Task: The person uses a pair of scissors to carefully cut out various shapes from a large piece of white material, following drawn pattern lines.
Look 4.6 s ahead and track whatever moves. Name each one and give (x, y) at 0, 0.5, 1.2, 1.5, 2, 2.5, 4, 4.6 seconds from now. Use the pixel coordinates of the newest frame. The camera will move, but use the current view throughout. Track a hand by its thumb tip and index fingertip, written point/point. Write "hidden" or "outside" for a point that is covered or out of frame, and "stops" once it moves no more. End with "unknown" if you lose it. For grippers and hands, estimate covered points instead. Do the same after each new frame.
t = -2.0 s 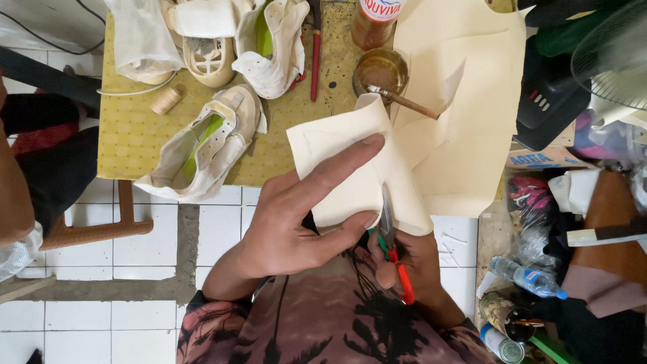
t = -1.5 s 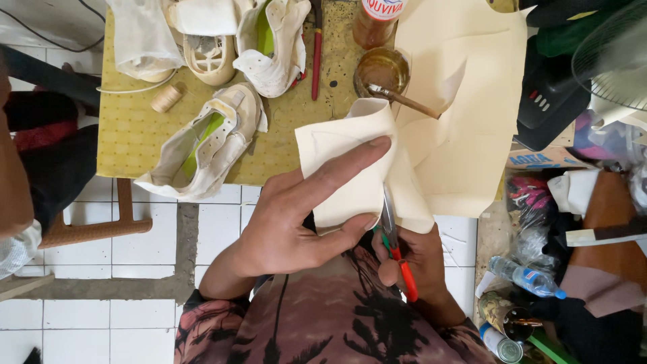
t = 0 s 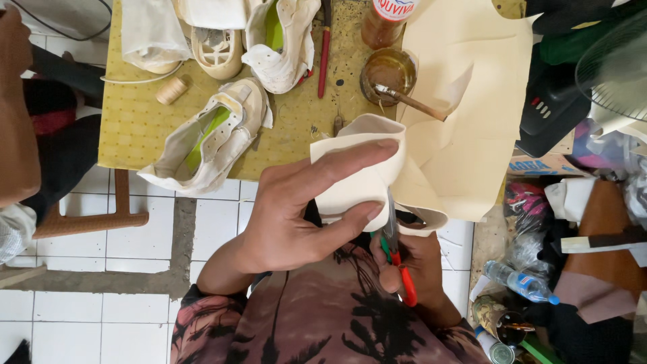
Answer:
scissors with red and green handles: (393, 248) (396, 250) (401, 251) (401, 252) (404, 252) (408, 254) (405, 250) (406, 189)
smaller cream sheet with pattern lines: (376, 177) (386, 183) (396, 186) (397, 186) (402, 185) (409, 195) (415, 214) (420, 140)
small curved cream cut-out: hidden hidden hidden hidden hidden hidden (359, 218) (370, 149)
left hand: (381, 210)/(386, 157) (377, 213)/(391, 164) (379, 220)/(407, 180) (377, 220)/(409, 184) (378, 225)/(417, 190) (374, 231)/(426, 191) (338, 233)/(446, 151) (351, 180)/(457, 49)
right hand: (395, 289)/(386, 274) (401, 290)/(389, 273) (401, 290)/(394, 275) (400, 289)/(396, 276) (404, 291)/(398, 272) (411, 297)/(390, 265) (410, 294)/(405, 279) (407, 223)/(396, 219)

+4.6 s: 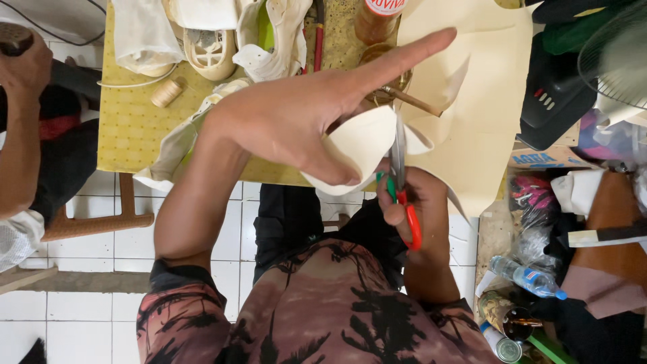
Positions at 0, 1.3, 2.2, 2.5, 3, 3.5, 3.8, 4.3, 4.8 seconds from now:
scissors with red and green handles: (399, 186) (380, 201) (379, 229) (379, 226) (382, 224) (381, 220) stops
smaller cream sheet with pattern lines: (409, 136) (386, 134) stops
small curved cream cut-out: (359, 147) (354, 176) (345, 202) (347, 199) (350, 193) (347, 190) (344, 188) (337, 192) (340, 192)
left hand: (341, 178)/(444, 41) (359, 190)/(363, 182) (352, 220)/(360, 205) (352, 219)/(360, 204) (356, 210)/(360, 193) (350, 205)/(357, 190) (348, 204)/(357, 188) (339, 203)/(351, 190) (341, 206)/(355, 190)
right hand: (398, 221)/(392, 217) (369, 240)/(356, 163) (371, 283)/(356, 229) (373, 280)/(359, 232) (386, 272)/(357, 213) (383, 263)/(366, 231) (383, 262)/(367, 230) (380, 262)/(364, 225) (383, 262)/(364, 222)

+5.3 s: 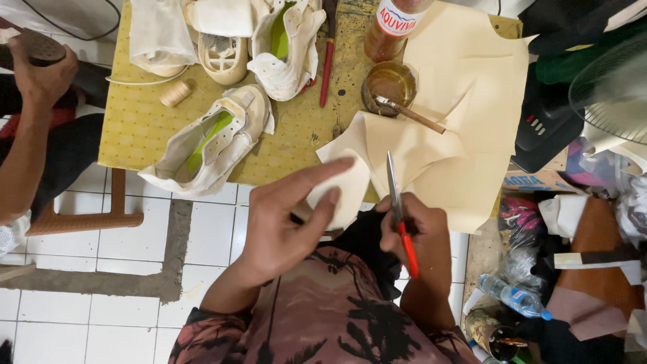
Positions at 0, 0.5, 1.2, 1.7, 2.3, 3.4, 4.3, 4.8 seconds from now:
scissors with red and green handles: (398, 216) (467, 185) (459, 168) (457, 174) stops
small curved cream cut-out: (342, 190) (308, 163) (297, 203) (312, 222) (325, 236) (382, 227) (360, 227) (357, 210)
white sneaker with green insole: (210, 141) (210, 141) (210, 141) (210, 141) (210, 141) (222, 162) (281, 179) (189, 166)
left hand: (336, 199)/(344, 172) (282, 161)/(285, 141) (291, 191)/(300, 182) (308, 197)/(314, 196) (167, 188)/(133, 168) (211, 166)/(197, 157) (287, 217)/(262, 166) (224, 234)/(238, 228)
right hand: (369, 239)/(381, 221) (450, 196)/(472, 193) (441, 196)/(468, 171) (337, 260)/(351, 190) (356, 243)/(349, 226) (385, 221)/(420, 190) (352, 222)/(358, 196) (365, 202)/(361, 189)

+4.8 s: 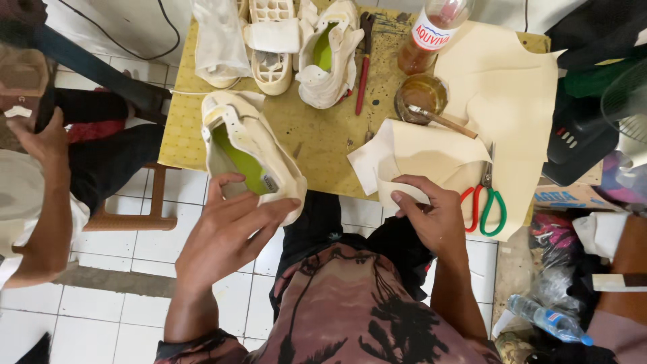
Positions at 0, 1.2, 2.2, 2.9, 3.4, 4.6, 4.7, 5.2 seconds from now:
scissors with red and green handles: (486, 180) (486, 180) (489, 182) (510, 208) (457, 190) (422, 242) (422, 246) (424, 253)
smaller cream sheet with pattern lines: (417, 154) (417, 154) (421, 160) (393, 196) (360, 141) (387, 126) (393, 127) (395, 129)
small curved cream cut-out: (401, 195) (352, 128) stops
white sneaker with green insole: (251, 157) (264, 138) stops
left hand: (275, 219)/(291, 212) (366, 189)/(362, 167) (410, 159)/(415, 137) (355, 166)/(383, 121) (332, 163)/(359, 132) (398, 204)/(413, 134) (401, 207)/(419, 136) (405, 211)/(423, 139)
right hand: (399, 200)/(396, 187) (405, 286)/(396, 298) (482, 216)/(503, 202) (523, 240)/(491, 205) (421, 176)/(448, 181) (430, 271)/(394, 254) (432, 273)/(401, 263) (435, 282)/(400, 262)

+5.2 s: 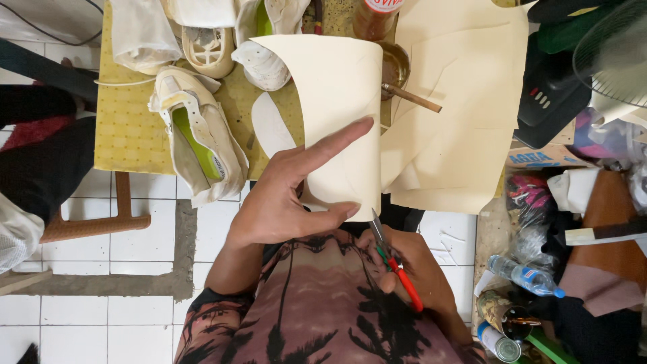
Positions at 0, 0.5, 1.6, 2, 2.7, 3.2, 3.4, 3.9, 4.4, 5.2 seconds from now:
scissors with red and green handles: (385, 251) (382, 254) (376, 258) (377, 258) (380, 261) (385, 266) (387, 265) (387, 264) (389, 262) (397, 272)
smaller cream sheet with pattern lines: (339, 119) (338, 122) (345, 131) (352, 133) (360, 142) (360, 154) (362, 154) (363, 160) (362, 163) (367, 176)
left hand: (357, 213)/(368, 130) (360, 213)/(365, 132) (352, 225)/(377, 146) (351, 232)/(384, 152) (358, 237)/(389, 155) (363, 227)/(384, 162) (364, 230)/(385, 162) (373, 235)/(388, 168) (377, 236)/(394, 174) (383, 235)/(392, 176)
right hand: (393, 288)/(363, 260) (392, 294)/(356, 259) (385, 301)/(366, 270) (384, 299)/(393, 278) (381, 298)/(388, 277) (388, 302)/(390, 280) (389, 295)/(391, 280) (388, 300)/(389, 279) (389, 296)/(388, 275) (389, 303)/(390, 283)

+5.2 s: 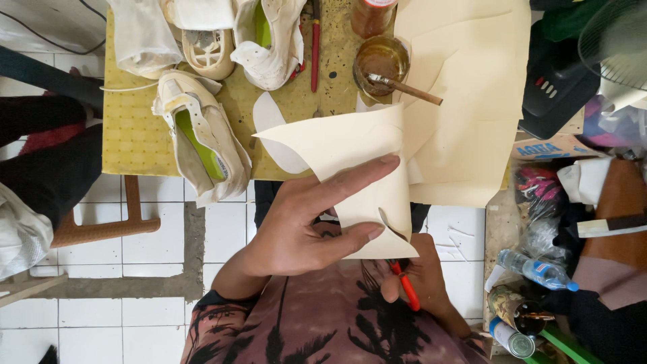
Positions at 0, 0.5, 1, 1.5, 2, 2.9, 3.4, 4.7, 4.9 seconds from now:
scissors with red and green handles: (395, 265) (400, 269) (400, 268) (408, 283) (406, 285) (407, 295) (405, 295) (385, 223) (376, 194)
smaller cream sheet with pattern lines: (362, 170) (366, 177) (368, 184) (372, 191) (372, 194) (377, 202) (376, 204) (355, 159) (343, 138)
left hand: (382, 229)/(389, 169) (381, 220)/(393, 180) (384, 229)/(384, 175) (387, 238)/(386, 181) (375, 227)/(381, 189) (383, 239)/(373, 196) (385, 240)/(371, 197) (364, 185)/(344, 133) (357, 166)/(332, 108)
right hand: (391, 297)/(394, 278) (398, 295)/(397, 273) (397, 295)/(393, 281) (381, 261)/(391, 279) (388, 289)/(392, 285) (379, 260)/(397, 278) (364, 277)/(389, 272) (372, 226)/(362, 226) (370, 193)/(342, 200)

